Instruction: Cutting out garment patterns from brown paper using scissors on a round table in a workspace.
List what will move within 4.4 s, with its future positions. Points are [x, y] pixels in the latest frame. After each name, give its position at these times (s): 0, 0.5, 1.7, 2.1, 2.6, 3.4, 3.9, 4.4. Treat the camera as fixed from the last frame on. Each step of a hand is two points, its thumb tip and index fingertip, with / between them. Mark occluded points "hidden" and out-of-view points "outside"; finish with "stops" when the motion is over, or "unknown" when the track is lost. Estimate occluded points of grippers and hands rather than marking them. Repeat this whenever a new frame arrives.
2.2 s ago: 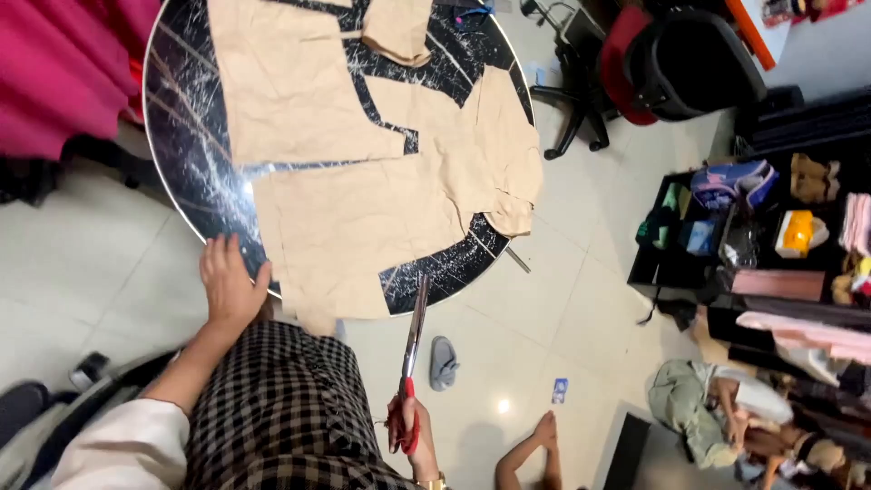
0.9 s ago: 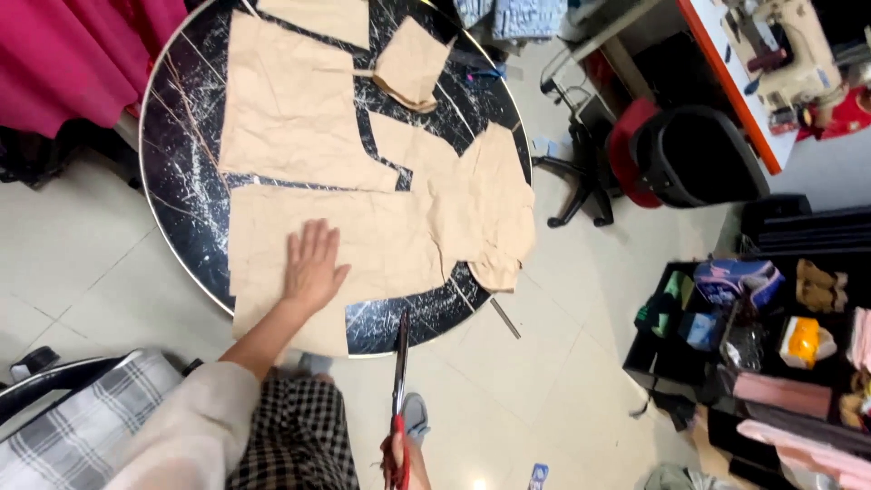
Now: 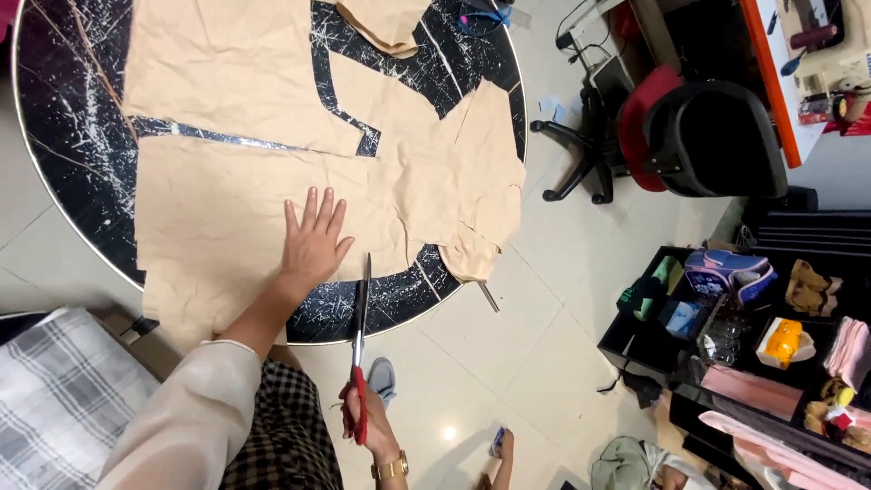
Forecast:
red-handled scissors: [358, 354] [351, 335] [355, 303] [354, 298] [358, 281] [360, 255] [358, 244] [365, 236]
right hand: [349, 386]/[341, 401] [335, 367]/[338, 382] [339, 332]/[341, 350] [340, 322]/[346, 350] [349, 306]/[348, 329] [350, 280]/[347, 307] [348, 265]/[346, 295] [355, 260]/[354, 287]

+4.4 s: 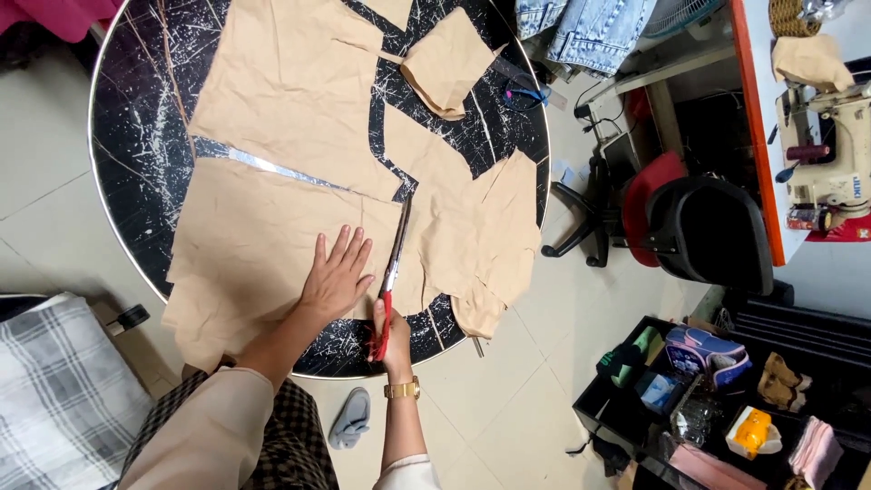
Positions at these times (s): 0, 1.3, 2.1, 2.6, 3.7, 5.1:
red-handled scissors: [389, 279] [421, 392] [379, 266] [364, 255] [458, 268] [363, 405]
large brown paper pattern piece: [278, 249] [278, 249] [273, 298] [277, 317] [321, 255] [289, 259]
left hand: [373, 277]/[370, 241] [358, 431]/[361, 393] [288, 288]/[292, 285] [212, 246]/[219, 229] [297, 192]/[273, 149] [253, 333]/[257, 315]
right hand: [377, 300]/[370, 326] [410, 435]/[409, 451] [376, 311]/[389, 304] [382, 304]/[383, 298] [438, 308]/[456, 316] [375, 444]/[386, 447]

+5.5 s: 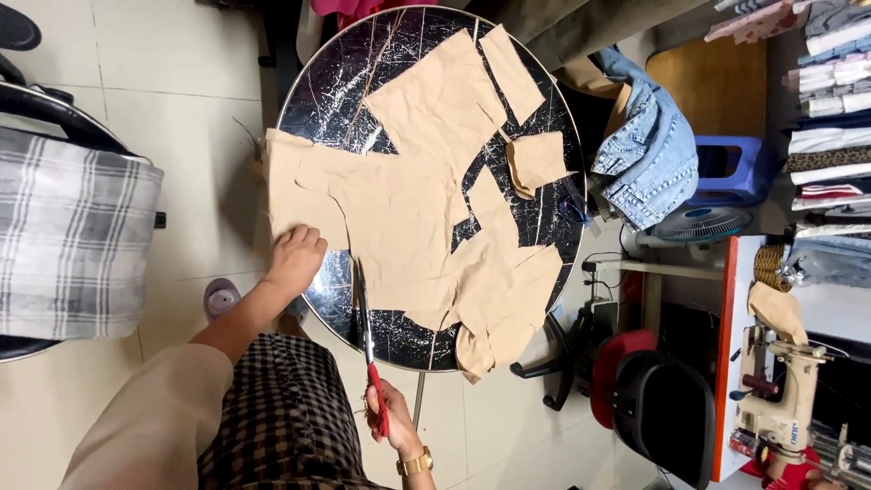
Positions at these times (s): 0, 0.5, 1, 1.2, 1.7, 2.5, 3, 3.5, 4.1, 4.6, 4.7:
red-handled scissors: [369, 348] [367, 352] [378, 373] [380, 370] [384, 383] [370, 349] [365, 309] [366, 309] [369, 297] [368, 288] [366, 285]
left hand: [310, 257]/[317, 249] [306, 258]/[318, 248] [322, 279]/[358, 246] [312, 285]/[358, 262] [311, 283]/[362, 270] [313, 252]/[321, 242] [310, 254]/[321, 239] [315, 255]/[321, 241] [320, 254]/[324, 242] stops
right hand: [365, 386]/[368, 399] [367, 388]/[369, 405] [376, 411]/[377, 425] [375, 408]/[379, 421] [376, 424]/[393, 434] [366, 388]/[377, 403] [364, 348]/[363, 356] [361, 342]/[378, 361] [365, 332]/[375, 346] [365, 319]/[374, 336] [365, 315]/[382, 334]

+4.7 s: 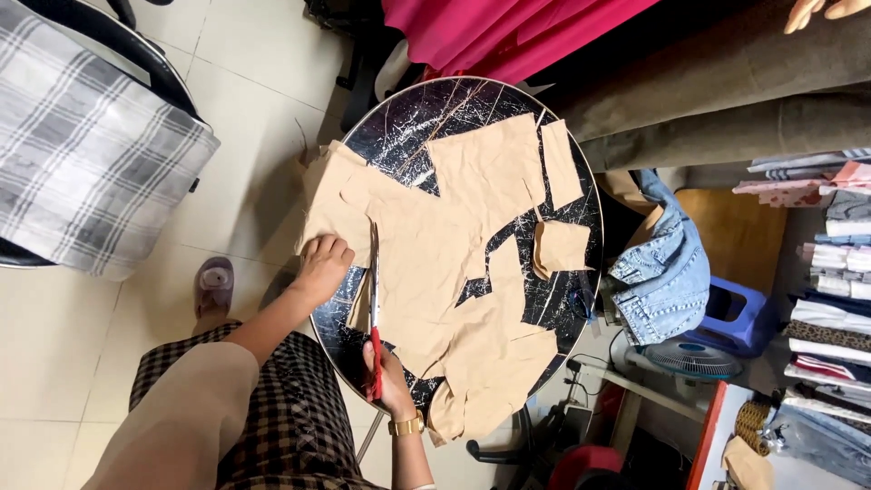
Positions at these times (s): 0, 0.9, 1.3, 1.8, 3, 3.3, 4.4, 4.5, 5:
red-handled scissors: [374, 313] [386, 306] [387, 301] [394, 295] [423, 341] [461, 307] [463, 332] [470, 337] [487, 343]
large brown paper pattern piece: [395, 250] [395, 250] [395, 250] [395, 250] [394, 249] [387, 248] [407, 262] [411, 259] [416, 248]
left hand: [339, 266]/[347, 256] [336, 266]/[350, 255] [338, 266]/[353, 255] [336, 266]/[351, 253] [349, 236]/[352, 221] [375, 243]/[375, 198] [409, 287]/[427, 234] [420, 290]/[440, 239] [421, 287]/[418, 251]
right hand: [364, 342]/[372, 366] [377, 335]/[397, 356] [384, 333]/[386, 349] [392, 326]/[406, 346] [437, 381]/[421, 386] [429, 332]/[432, 341] [441, 354]/[446, 361] [447, 358]/[451, 365] [461, 368]/[467, 365]

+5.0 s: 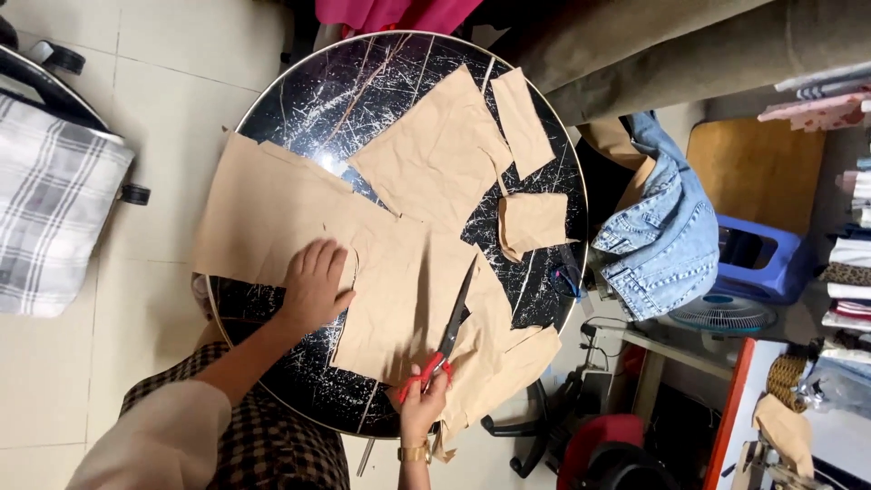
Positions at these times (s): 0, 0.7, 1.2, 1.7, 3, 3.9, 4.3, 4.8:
red-handled scissors: [446, 340] [398, 354] [392, 335] [393, 324] [391, 316] [389, 320] [390, 317] [395, 314]
left hand: [354, 290]/[342, 250] [334, 277]/[335, 269] [342, 272]/[339, 271] [341, 272]/[337, 271] [342, 273]/[339, 269] [329, 230]/[320, 217] [344, 268]/[329, 226] [343, 270]/[330, 229]
right hand: [418, 372]/[425, 368] [408, 405]/[404, 405] [405, 376]/[398, 380] [399, 367]/[407, 377] [400, 355]/[410, 367] [408, 358]/[394, 339] [405, 356]/[395, 350] [406, 351]/[419, 363]

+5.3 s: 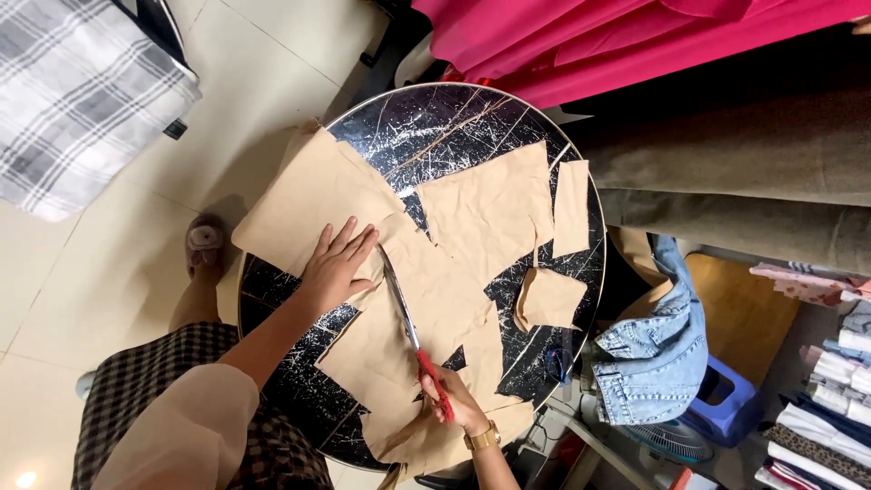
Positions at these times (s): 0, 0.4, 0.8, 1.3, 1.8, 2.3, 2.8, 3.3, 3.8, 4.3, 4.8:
red-handled scissors: [412, 336] [418, 338] [420, 328] [424, 321] [424, 314] [416, 303] [410, 295] [399, 304] [352, 378] [273, 330] [281, 307]
left hand: [374, 284]/[376, 232] [373, 288]/[375, 233] [372, 286]/[375, 232] [370, 290]/[367, 226] [373, 291]/[362, 225] [375, 292]/[356, 223] [368, 290]/[352, 223] [358, 306]/[354, 268] [329, 238]/[326, 230] [319, 211]/[324, 201] [312, 210]/[315, 200]
right hand: [420, 378]/[416, 385] [423, 381]/[429, 394] [427, 372]/[433, 382] [432, 365]/[449, 374] [430, 354]/[453, 365] [424, 343]/[447, 352] [414, 331]/[434, 345] [399, 343]/[415, 361] [349, 432]/[331, 463] [240, 368]/[204, 392] [243, 337]/[219, 352]

